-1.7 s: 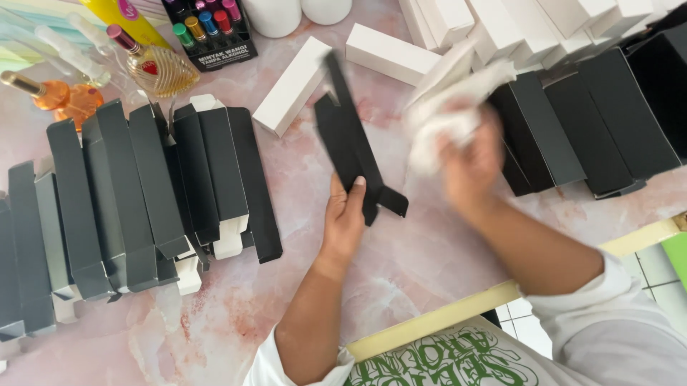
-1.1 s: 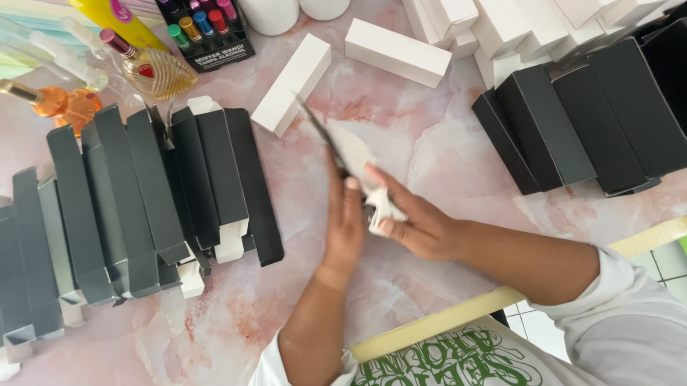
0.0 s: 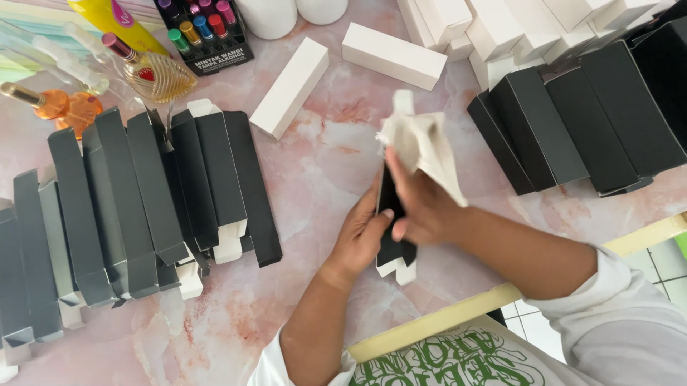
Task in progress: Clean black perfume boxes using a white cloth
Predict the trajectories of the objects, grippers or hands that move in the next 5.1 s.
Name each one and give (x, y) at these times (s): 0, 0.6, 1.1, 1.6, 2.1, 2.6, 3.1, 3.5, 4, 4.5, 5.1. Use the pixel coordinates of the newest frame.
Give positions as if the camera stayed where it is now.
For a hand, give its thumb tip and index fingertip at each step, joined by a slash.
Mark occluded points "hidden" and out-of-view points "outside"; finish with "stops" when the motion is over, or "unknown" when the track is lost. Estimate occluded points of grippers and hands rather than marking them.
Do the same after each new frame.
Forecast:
black perfume box with open flaps: (393, 204) (340, 158) (357, 163) (378, 159) (377, 194) (343, 176) (370, 181) (382, 188) (387, 200) (390, 216) (390, 211)
white cloth: (425, 148) (371, 194) (381, 180) (396, 174) (427, 120) (400, 149) (435, 136) (418, 144) (418, 160) (417, 171) (433, 144)
left hand: (385, 208)/(381, 163) (315, 187)/(377, 163) (292, 188)/(363, 158) (330, 207)/(371, 168) (358, 225)/(368, 157) (327, 203)/(330, 168) (374, 189)/(367, 172) (381, 198)/(382, 180) (390, 206)/(392, 188) (392, 221)/(399, 202) (390, 218)/(393, 196)
right hand: (392, 236)/(382, 158) (393, 316)/(339, 244) (391, 302)/(345, 226) (387, 267)/(353, 202) (473, 123)/(482, 66) (398, 163)/(428, 132) (465, 85)/(455, 78) (434, 128)/(428, 126) (407, 146)/(415, 128) (412, 155)/(402, 132) (442, 106)/(448, 97)

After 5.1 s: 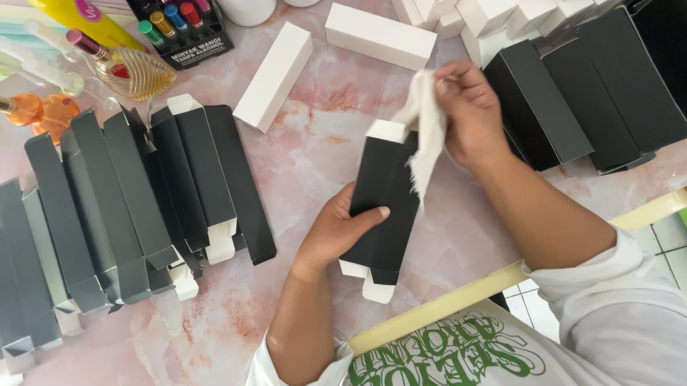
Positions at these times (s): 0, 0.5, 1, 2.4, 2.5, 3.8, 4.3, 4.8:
black perfume box with open flaps: (384, 204) (378, 186) (380, 188) (391, 200) (397, 199) (269, 160) (266, 204) (297, 192)
white cloth: (426, 131) (406, 128) (424, 122) (429, 152) (429, 145) (401, 125) (395, 158) (403, 170)
left hand: (385, 210)/(387, 187) (377, 195)/(375, 170) (378, 198)/(376, 173) (384, 212)/(388, 183) (389, 209)/(390, 182) (287, 176)/(292, 144) (315, 192)/(297, 158) (355, 184)/(348, 161)
right hand: (434, 90)/(439, 80) (428, 89)/(397, 98) (448, 76)/(444, 80) (418, 156)/(407, 118) (414, 134)/(413, 103) (448, 117)/(424, 69) (395, 144)/(394, 137) (400, 173)/(392, 155)

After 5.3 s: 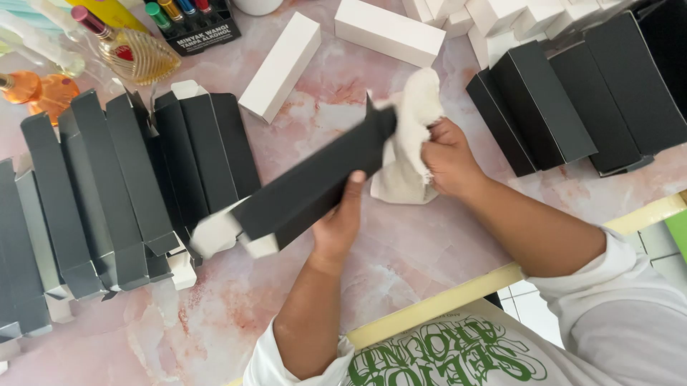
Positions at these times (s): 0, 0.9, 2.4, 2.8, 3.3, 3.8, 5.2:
black perfume box with open flaps: (309, 180) (307, 176) (315, 162) (308, 170) (268, 189) (287, 183) (345, 129)
white cloth: (410, 142) (424, 166) (413, 188) (417, 164) (411, 164) (396, 186) (445, 105)
left hand: (356, 173)/(339, 154) (347, 180)/(327, 154) (366, 168)/(340, 146) (371, 177)/(352, 149) (326, 183)/(310, 158) (358, 174)/(339, 148) (371, 169)/(323, 134)
right hand: (422, 152)/(410, 142) (393, 167)/(384, 156) (394, 176)/(390, 156) (417, 152)/(395, 104) (415, 136)/(419, 104) (392, 174)/(401, 151) (455, 102)/(486, 79)

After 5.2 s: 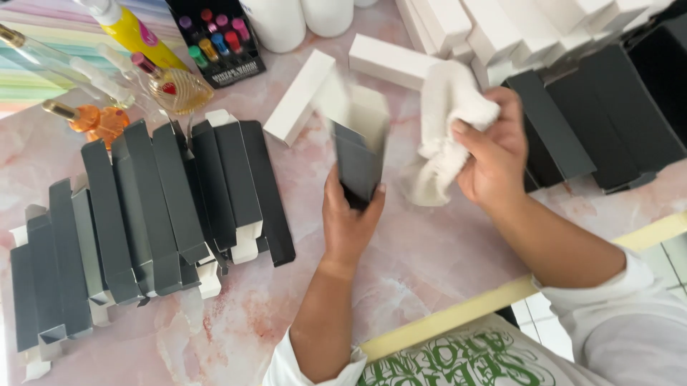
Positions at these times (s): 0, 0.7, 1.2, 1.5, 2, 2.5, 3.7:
black perfume box with open flaps: (357, 150) (404, 120) (325, 127) (300, 133) (334, 135) (343, 130) (351, 130)
white cloth: (448, 129) (418, 172) (386, 223) (403, 220) (404, 227) (392, 210) (421, 151)
left hand: (381, 187)/(338, 155) (374, 182)/(306, 164) (360, 147)/(308, 137) (338, 152)/(288, 142) (385, 159)/(321, 140) (357, 163)/(366, 142) (355, 159)/(343, 139)
right hand: (457, 126)/(485, 106) (415, 173)/(432, 175) (393, 204)/(394, 182) (422, 195)/(428, 183) (400, 195)/(421, 178) (409, 215)/(424, 217) (431, 98)/(421, 77)

